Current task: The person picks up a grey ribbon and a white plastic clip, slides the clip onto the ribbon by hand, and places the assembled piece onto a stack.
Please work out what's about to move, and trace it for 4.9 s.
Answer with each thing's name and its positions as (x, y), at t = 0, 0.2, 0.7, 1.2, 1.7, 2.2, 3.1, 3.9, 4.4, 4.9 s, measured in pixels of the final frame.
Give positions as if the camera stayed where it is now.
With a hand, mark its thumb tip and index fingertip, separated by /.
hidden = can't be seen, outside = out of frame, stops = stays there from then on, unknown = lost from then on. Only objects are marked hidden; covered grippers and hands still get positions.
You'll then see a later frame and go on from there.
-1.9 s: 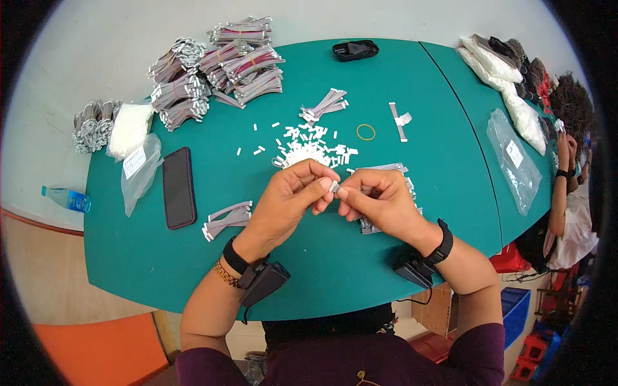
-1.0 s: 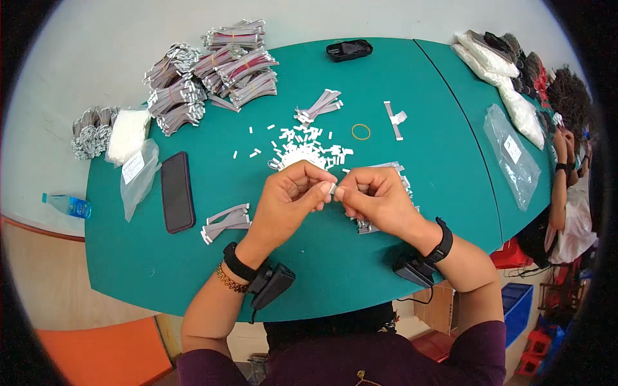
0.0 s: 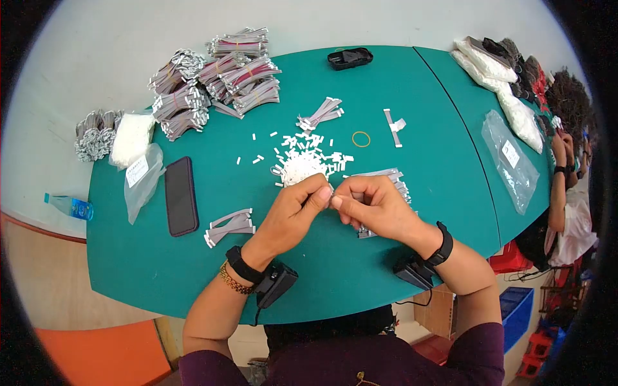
grey ribbon: (336, 199) (337, 199) (337, 200) (333, 197) (349, 169) (346, 199) (342, 209) (345, 210) stops
white plastic clip: (330, 194) (331, 194) (329, 195) (326, 195) (328, 187) (355, 226) (349, 227) (353, 226) hidden hidden
left hand: (329, 189)/(322, 205) (329, 190)/(323, 206) (335, 193)/(327, 210) (326, 183)/(319, 203) (327, 186)/(331, 189) (328, 185)/(332, 179) (326, 187)/(330, 186) stops
right hand: (335, 200)/(343, 214) (336, 203)/(340, 218) (336, 204)/(340, 218) (336, 202)/(338, 211) (368, 155)/(363, 161) (343, 185)/(335, 195) (336, 193)/(328, 200) stops

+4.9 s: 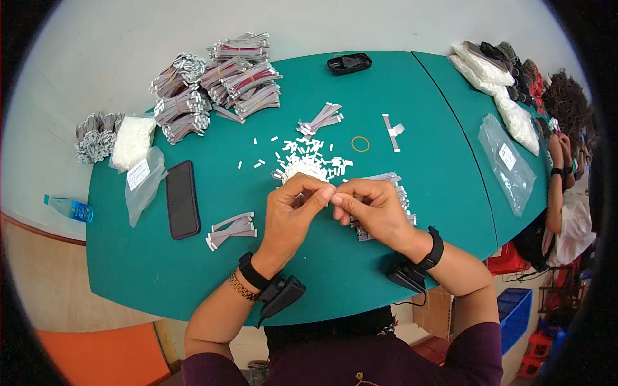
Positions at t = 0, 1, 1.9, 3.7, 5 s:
grey ribbon: (348, 212) (360, 198) (356, 199) (340, 201) (339, 202)
left hand: (329, 191)/(332, 189) (322, 206)/(322, 198) (323, 188)/(326, 186) (323, 190)/(332, 186) (324, 191)/(332, 188)
right hand: (337, 198)/(332, 205) (347, 183)/(341, 190) (347, 186)/(339, 190) (338, 199)/(334, 206) (339, 198)/(336, 208)

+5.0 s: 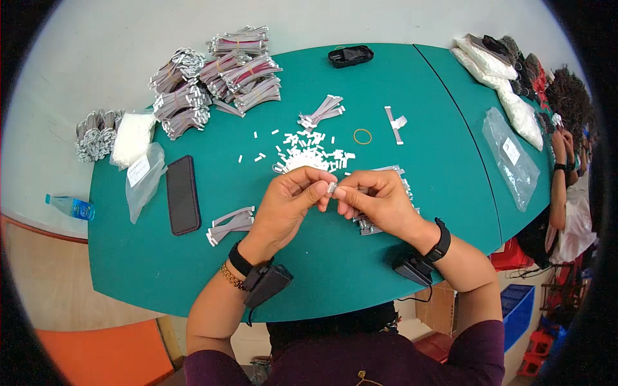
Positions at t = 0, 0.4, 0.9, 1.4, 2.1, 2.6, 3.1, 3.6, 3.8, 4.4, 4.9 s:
grey ribbon: (341, 195) (342, 195) (342, 195) (342, 196) (343, 197) (344, 197) (336, 194) (337, 197) (337, 198) (334, 191) (287, 196)
white plastic clip: (331, 188) (331, 189) (331, 189) (333, 191) (334, 191) (334, 191) (331, 189) (333, 191) (332, 190) (329, 187) (284, 199)
left hand: (325, 184)/(333, 181) (325, 186)/(334, 181) (325, 186)/(334, 181) (329, 187)/(336, 183) (332, 189)/(336, 185) (333, 189)/(336, 183) (330, 184)/(322, 198) (335, 188)/(325, 204) (334, 190)/(325, 206) (327, 178)/(320, 199) (259, 195)/(252, 215)
right hand: (340, 191)/(337, 201) (341, 191)/(338, 202) (340, 191)/(339, 202) (340, 192)/(344, 205) (339, 195)/(345, 205) (340, 192)/(346, 206) (339, 194)/(341, 206) (337, 200)/(342, 218) (336, 202)/(340, 219) (339, 197)/(342, 215) (359, 189)/(359, 190)

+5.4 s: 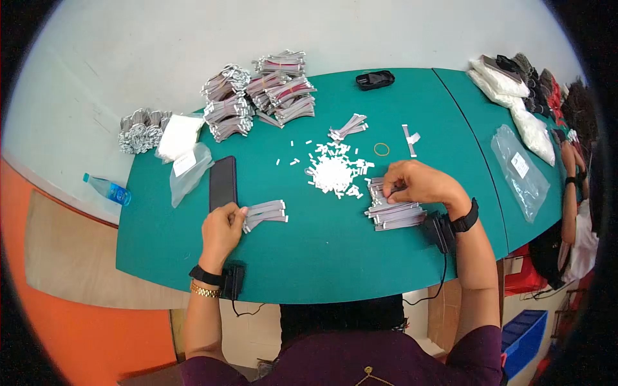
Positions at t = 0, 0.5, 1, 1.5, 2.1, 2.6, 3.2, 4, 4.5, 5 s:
grey ribbon: (394, 190) (377, 191) (367, 188) (367, 195) (362, 195) stops
white plastic clip: (277, 203) (245, 209) stops
left hand: (244, 208)/(233, 220) (331, 196)/(330, 188) (349, 176)/(351, 176) (350, 181)/(353, 182) (348, 183)/(351, 184) stops
right hand: (393, 201)/(390, 195) (364, 180)/(364, 184) (357, 177)/(355, 186) (361, 179)/(356, 188) (359, 184)/(354, 192) (358, 181)/(350, 192) (359, 185)/(355, 193) (358, 189)/(351, 193) stops

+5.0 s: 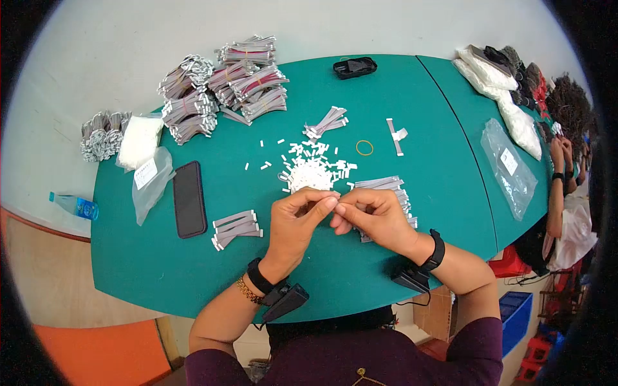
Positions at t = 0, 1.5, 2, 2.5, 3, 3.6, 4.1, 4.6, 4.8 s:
white plastic clip: hidden hidden hidden (326, 195) (330, 202) (332, 204) stops
left hand: (331, 202)/(335, 194) (333, 197)/(337, 196) (317, 203)/(317, 199) (326, 196)/(326, 195) (326, 199)/(329, 203) (325, 201)/(335, 197) (328, 202)/(336, 200) stops

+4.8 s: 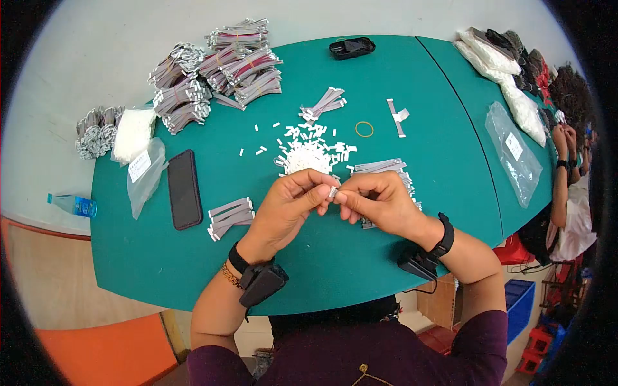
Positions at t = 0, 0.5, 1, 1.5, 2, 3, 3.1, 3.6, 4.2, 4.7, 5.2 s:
grey ribbon: (343, 197) (343, 197) (344, 197) (346, 197) (346, 196) (340, 200) (341, 200) (341, 198) (338, 195) (338, 196) (330, 183)
white plastic clip: (332, 193) (333, 193) (333, 193) (338, 191) (338, 190) (336, 195) hidden hidden hidden (332, 192) (318, 182)
left hand: (327, 189)/(335, 185) (326, 188)/(335, 184) (328, 191)/(337, 185) (333, 190)/(338, 184) (334, 189)/(338, 185) (335, 191)/(329, 205) (336, 192)/(329, 206) (335, 189)/(329, 206) (333, 186)/(326, 203) (331, 185)/(325, 202) (317, 174)/(314, 191)
right hand: (341, 196)/(340, 206) (341, 197)/(340, 208) (341, 195)/(341, 207) (341, 196)/(346, 209) (341, 194)/(347, 208) (340, 201)/(346, 215) (340, 201)/(346, 215) (341, 199)/(350, 215) (338, 197)/(345, 211) (338, 199)/(342, 212) (344, 185)/(346, 192)

